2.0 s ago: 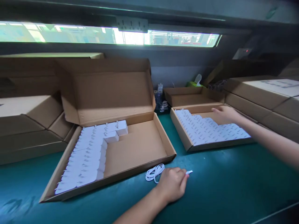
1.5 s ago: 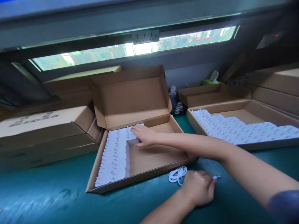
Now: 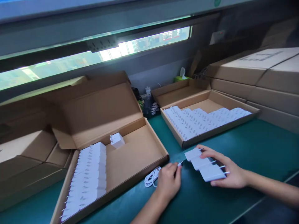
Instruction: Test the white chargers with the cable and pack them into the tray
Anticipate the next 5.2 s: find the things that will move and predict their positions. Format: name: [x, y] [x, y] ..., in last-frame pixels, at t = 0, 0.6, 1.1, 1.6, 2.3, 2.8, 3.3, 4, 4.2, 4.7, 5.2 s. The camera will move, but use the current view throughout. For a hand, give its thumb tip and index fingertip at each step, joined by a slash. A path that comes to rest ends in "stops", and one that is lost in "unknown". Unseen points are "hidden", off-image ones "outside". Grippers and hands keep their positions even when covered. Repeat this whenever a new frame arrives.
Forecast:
coiled white USB cable: [152, 177] [154, 175] [154, 174] [155, 174] [157, 173] [159, 178] [158, 177] [160, 175] [160, 176] [158, 176] [163, 179]
bunch of three white chargers: [204, 165] [208, 163] [198, 170] stops
left hand: [180, 167]/[183, 170] [182, 167]/[184, 166] [184, 171]/[185, 168] [184, 169]/[185, 166] [184, 169]/[185, 167] [192, 177]/[193, 172] [190, 176]/[192, 173] [192, 174]/[194, 170] [193, 173]/[195, 170] [190, 176]/[192, 172] [198, 186]/[200, 179]
right hand: [212, 183]/[199, 159] [223, 180]/[196, 149] [211, 179]/[185, 160] [210, 179]/[185, 160] [210, 178]/[185, 159] stops

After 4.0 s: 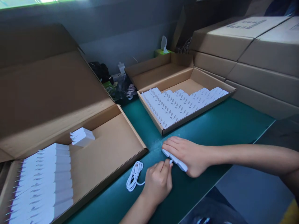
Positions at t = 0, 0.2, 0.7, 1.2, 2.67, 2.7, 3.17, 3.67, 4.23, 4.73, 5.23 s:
coiled white USB cable: [135, 176] [135, 176] [133, 177] [139, 179] [129, 176] [129, 175] [126, 176] stops
bunch of three white chargers: [175, 160] [175, 160] [175, 161] [175, 160] [178, 156] [178, 156] [176, 161] [188, 73] [181, 84] [163, 89] [158, 90]
left hand: [169, 166]/[172, 161] [170, 165]/[172, 160] [167, 169]/[170, 164] [175, 177]/[177, 170] [156, 163]/[159, 156] [156, 163]/[159, 156] [152, 160]/[154, 155] [152, 160]/[155, 157] stops
right hand: [185, 167]/[163, 152] [185, 166]/[163, 153] [187, 167]/[163, 152] [185, 167]/[163, 151] [193, 174]/[162, 146] [194, 173]/[164, 144] [194, 166]/[167, 142] [191, 85]/[190, 63] [177, 81]/[178, 82] [161, 86]/[161, 87] [154, 86]/[155, 85]

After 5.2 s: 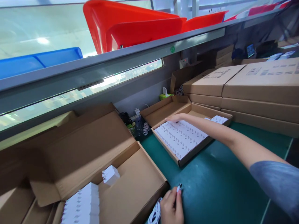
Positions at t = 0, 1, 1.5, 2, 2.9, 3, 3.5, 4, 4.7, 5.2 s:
coiled white USB cable: [155, 212] outside [154, 221] [157, 208] [158, 208] [159, 209] [161, 212] [163, 217] [159, 220] [157, 216]
pair of white chargers: [111, 175] [112, 181] [152, 195] [199, 177] [197, 192] [198, 194] [199, 195] [202, 196] [203, 195] [202, 183]
left hand: [179, 192]/[183, 191] [184, 201]/[188, 204] [177, 191]/[180, 184] [182, 188]/[183, 184] [188, 194]/[190, 189] [188, 193]/[190, 189] [193, 208]/[196, 200] [198, 209]/[201, 204] [197, 216]/[199, 216] [181, 198]/[186, 195]
right hand: [166, 122]/[167, 120] [110, 189]/[105, 182] [159, 217]/[138, 179] [211, 191]/[189, 167] [202, 210]/[190, 184] [202, 210]/[190, 184] [203, 210]/[192, 184] [204, 210]/[194, 188] [205, 209]/[193, 190] [211, 186]/[191, 170]

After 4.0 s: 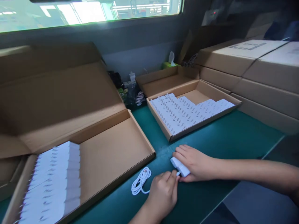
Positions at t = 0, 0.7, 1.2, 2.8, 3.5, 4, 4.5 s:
pair of white chargers: [180, 167] [179, 169] [188, 161] hidden hidden hidden hidden
bunch of three white chargers: hidden [72, 208] [72, 208] [72, 208] [70, 214] [75, 208] [80, 206]
left hand: [177, 179]/[180, 175] [174, 184]/[176, 183] [163, 169]/[168, 167] [172, 175]/[174, 174] [175, 177]/[174, 176] stops
right hand: [180, 178]/[176, 161] [182, 178]/[175, 163] [196, 164]/[181, 148] [147, 119]/[143, 115] [70, 223]/outside [82, 214]/outside [89, 212]/outside

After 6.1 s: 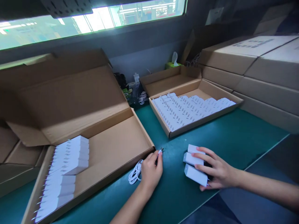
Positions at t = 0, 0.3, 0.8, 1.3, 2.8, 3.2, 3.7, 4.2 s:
coiled white USB cable: [136, 172] [136, 172] [137, 172] [138, 173] [141, 173] [144, 172] [143, 169] [147, 176]
bunch of three white chargers: [196, 165] [196, 162] [186, 166] [183, 166] stops
left hand: [161, 154]/[163, 153] [162, 154]/[164, 153] [166, 160]/[169, 159] [170, 163]/[171, 161] [175, 171]/[178, 168] [179, 169]/[180, 166] [175, 175]/[178, 170] [181, 180]/[184, 175]
right hand: [203, 185]/[195, 168] [199, 177]/[197, 145] [200, 176]/[173, 151] [192, 176]/[174, 155] [192, 173]/[174, 154] [191, 174]/[174, 156] stops

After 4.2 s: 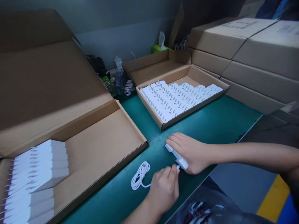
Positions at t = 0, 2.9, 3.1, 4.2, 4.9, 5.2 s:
coiled white USB cable: [140, 175] [130, 177] [133, 177] [127, 175] [129, 171] [130, 171]
bunch of three white chargers: [52, 172] [52, 172] [52, 172] [174, 171] [183, 147] [178, 156]
left hand: [176, 173]/[178, 166] [159, 161]/[161, 168] [161, 163]/[162, 166] [156, 155]/[160, 158] [158, 153]/[161, 152] [163, 158]/[164, 154]
right hand: [184, 164]/[167, 148] [113, 122]/[110, 109] [66, 189]/[46, 159] [192, 195]/[160, 145] [194, 161]/[170, 136] [191, 166]/[164, 149]

